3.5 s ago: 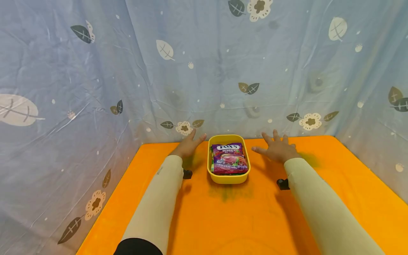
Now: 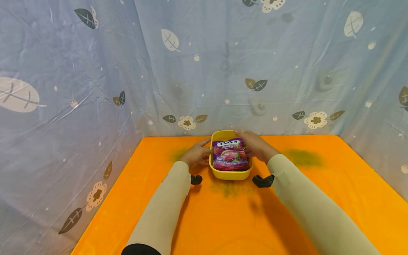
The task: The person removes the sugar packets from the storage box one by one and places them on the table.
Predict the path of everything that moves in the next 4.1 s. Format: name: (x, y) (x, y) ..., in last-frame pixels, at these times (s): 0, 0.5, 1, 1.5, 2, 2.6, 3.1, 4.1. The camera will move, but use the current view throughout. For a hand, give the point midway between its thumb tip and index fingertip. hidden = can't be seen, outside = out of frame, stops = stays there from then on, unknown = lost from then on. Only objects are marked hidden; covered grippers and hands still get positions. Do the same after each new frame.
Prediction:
purple Fox's berries candy packet: (230, 154) (230, 154) (231, 153) (232, 150) (242, 141) (259, 140) (270, 140) (266, 156)
right hand: (238, 134) (236, 145) (237, 145) (239, 140) (250, 132) (270, 131) (282, 131) (277, 148)

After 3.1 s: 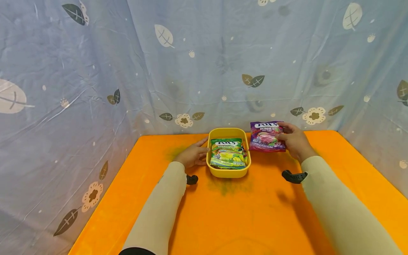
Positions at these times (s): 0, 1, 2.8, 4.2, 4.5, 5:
purple Fox's berries candy packet: (267, 137) (261, 155) stops
right hand: (279, 128) (275, 145) (280, 139) (233, 140) (229, 142) (230, 144)

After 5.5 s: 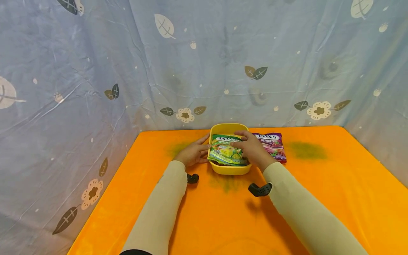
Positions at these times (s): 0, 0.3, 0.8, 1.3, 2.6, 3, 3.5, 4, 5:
green Fox's candy packet: (226, 149) (226, 149) (226, 147) (227, 146) (231, 139) (240, 137) (256, 132) (275, 131) (301, 145)
right hand: (235, 138) (238, 137) (235, 138) (234, 140) (240, 133) (251, 130) (267, 126) (285, 125) (315, 137)

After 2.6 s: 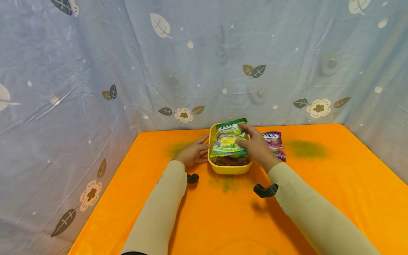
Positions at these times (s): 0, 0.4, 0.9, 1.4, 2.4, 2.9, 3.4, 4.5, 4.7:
green Fox's candy packet: (229, 139) (238, 136) (254, 131) (273, 130) (300, 143) stops
right hand: (238, 132) (249, 129) (265, 125) (284, 124) (314, 136) (318, 139) (326, 134) (277, 129) (268, 129)

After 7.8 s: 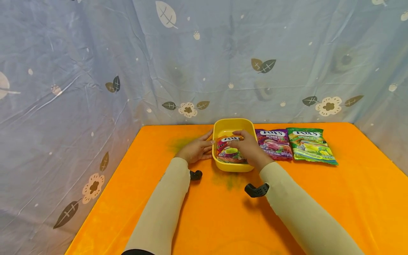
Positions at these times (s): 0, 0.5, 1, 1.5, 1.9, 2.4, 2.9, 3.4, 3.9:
red-orange Fox's fruits candy packet: (231, 149) (231, 147) (230, 146) (231, 143) (233, 140) (241, 138) (256, 138) (275, 146) (282, 161)
right hand: (232, 138) (235, 137) (237, 136) (240, 132) (243, 129) (252, 126) (269, 125) (291, 131) (294, 148)

